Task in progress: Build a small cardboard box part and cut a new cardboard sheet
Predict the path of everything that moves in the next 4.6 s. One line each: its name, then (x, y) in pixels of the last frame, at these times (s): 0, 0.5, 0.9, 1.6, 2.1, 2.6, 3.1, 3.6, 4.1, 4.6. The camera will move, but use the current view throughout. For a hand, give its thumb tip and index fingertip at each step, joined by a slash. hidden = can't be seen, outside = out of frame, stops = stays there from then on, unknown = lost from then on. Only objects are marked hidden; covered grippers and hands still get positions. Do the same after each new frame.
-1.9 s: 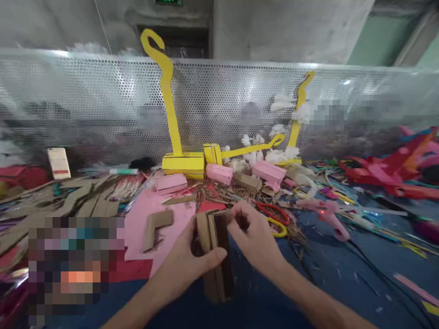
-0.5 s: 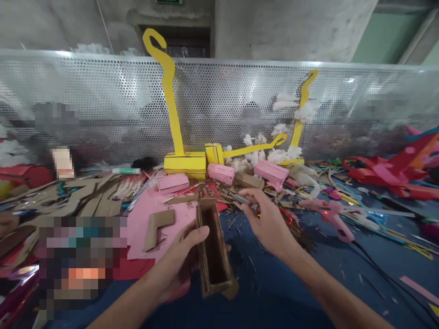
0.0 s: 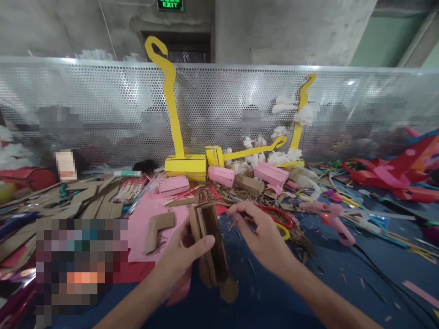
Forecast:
long open brown cardboard box: (209, 245) (207, 246) (211, 246) (202, 231) (205, 240) (205, 242) (205, 242) (205, 246) (198, 270) (201, 272)
left hand: (214, 233)/(206, 212) (224, 248)/(209, 213) (225, 255)/(212, 216) (216, 239)/(201, 208) (213, 246)/(209, 223) (211, 247)/(208, 225) (212, 246)/(209, 226) (205, 237)/(198, 209) (188, 240)/(211, 212) (193, 246)/(214, 217)
right hand: (235, 213)/(230, 218) (225, 234)/(221, 219) (232, 223)/(230, 231) (232, 216)/(228, 230) (222, 231)/(236, 247) (221, 231)/(236, 248) (221, 233)/(235, 251) (237, 213)/(236, 229) (225, 222)/(229, 238) (229, 236)/(225, 232)

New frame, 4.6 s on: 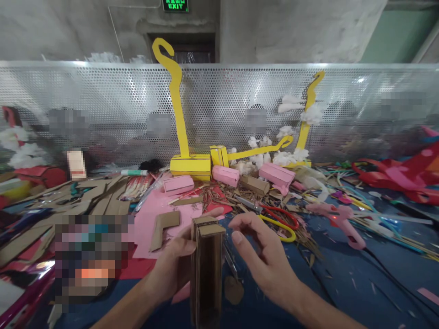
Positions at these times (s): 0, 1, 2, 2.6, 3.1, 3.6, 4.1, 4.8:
long open brown cardboard box: (207, 271) (217, 277) (208, 273) (215, 277) (209, 237) stops
left hand: (200, 245)/(219, 216) (228, 254)/(232, 227) (209, 227)/(231, 241) (218, 234)/(230, 245) (214, 235)/(208, 204) (212, 246)/(213, 218) (213, 247)/(213, 224) (216, 245)/(211, 216)
right hand: (235, 235)/(231, 231) (239, 238)/(227, 233) (237, 227)/(232, 221) (234, 227)/(231, 231) (235, 225)/(236, 240) (229, 228)/(232, 246) (225, 232)/(230, 254) (225, 233)/(228, 252)

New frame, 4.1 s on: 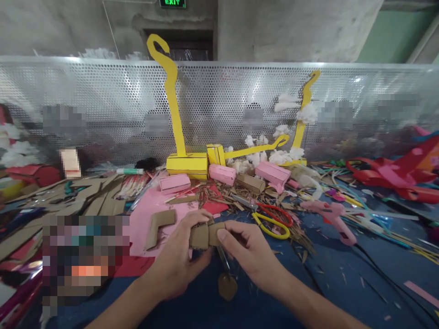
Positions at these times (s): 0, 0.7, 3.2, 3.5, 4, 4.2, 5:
long open brown cardboard box: (204, 237) (203, 235) (198, 225) (196, 227) (191, 238) (190, 243) (193, 258)
scissors with yellow and red handles: (267, 213) (267, 213) (265, 212) (265, 210) (255, 207) (247, 212) (237, 223)
left hand: (208, 244)/(208, 222) (210, 242)/(206, 214) (199, 213)/(196, 201) (191, 209)/(191, 203) (192, 208)/(205, 215) (196, 212)/(210, 221) (203, 223)/(217, 245)
right hand: (218, 229)/(224, 250) (218, 230)/(221, 249) (273, 220)/(269, 216) (274, 214)/(269, 205) (251, 212)/(256, 198) (243, 221)/(248, 203) (240, 232)/(236, 210)

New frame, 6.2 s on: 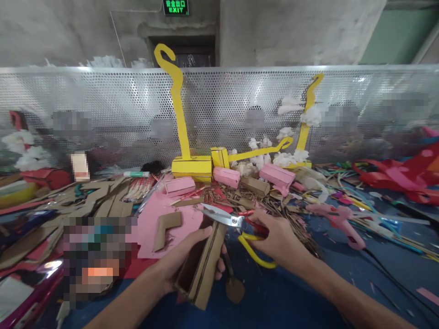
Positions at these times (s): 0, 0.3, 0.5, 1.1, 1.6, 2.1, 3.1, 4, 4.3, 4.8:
long open brown cardboard box: (202, 261) (201, 262) (201, 259) (196, 244) (195, 253) (195, 254) (192, 247) (196, 255) (198, 257) (197, 250)
scissors with yellow and red handles: (246, 228) (246, 227) (246, 224) (254, 217) (250, 226) (251, 227) (254, 220) (250, 228) (250, 229) (254, 218)
left hand: (210, 227)/(226, 252) (210, 227)/(225, 252) (210, 225)/(226, 247) (202, 213)/(212, 229) (214, 223)/(216, 231) (215, 226)/(215, 232) (201, 213)/(216, 224) (203, 215)/(222, 237) (202, 217)/(222, 236) (203, 214)/(216, 226)
right hand: (247, 236)/(251, 230) (249, 236)/(254, 231) (246, 230)/(254, 228) (247, 227)/(253, 206) (249, 233)/(249, 215) (252, 234)/(252, 223) (247, 230)/(255, 220) (243, 238)/(254, 232) (245, 239)/(259, 234) (245, 226)/(260, 224)

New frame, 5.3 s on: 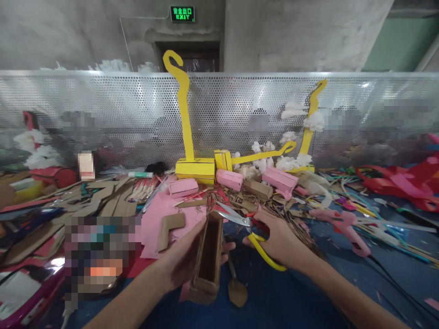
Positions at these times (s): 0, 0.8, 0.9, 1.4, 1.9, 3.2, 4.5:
long open brown cardboard box: (207, 257) (206, 263) (206, 262) (207, 262) (202, 248) (201, 265) (201, 262)
left hand: (207, 216)/(222, 228) (209, 220)/(227, 240) (209, 220)/(228, 241) (210, 221)/(227, 243) (205, 216)/(218, 226) (212, 222)/(229, 231) (213, 222)/(228, 232)
right hand: (247, 238)/(255, 228) (246, 241)/(254, 232) (246, 241)/(258, 235) (248, 240)/(266, 240) (248, 229)/(262, 228) (245, 244)/(256, 239) (246, 238)/(262, 242)

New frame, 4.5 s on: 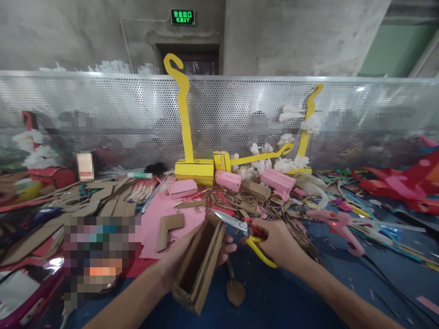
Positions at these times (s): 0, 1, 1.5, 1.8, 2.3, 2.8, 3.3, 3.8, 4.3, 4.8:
long open brown cardboard box: (200, 262) hidden hidden hidden (194, 231) (190, 227) (194, 226) (199, 241) (200, 257) (200, 259)
scissors with yellow and red handles: (250, 232) (253, 232) (251, 234) (252, 234) (255, 223) (254, 224) (253, 225) (251, 227) (250, 232) (251, 233)
right hand: (245, 238)/(260, 242) (247, 242)/(252, 228) (247, 242)/(254, 232) (246, 244)/(253, 231) (247, 230)/(259, 227) (248, 232)/(258, 229) (246, 234)/(256, 230) (245, 239)/(253, 229) (243, 244)/(257, 237) (244, 243)/(255, 237)

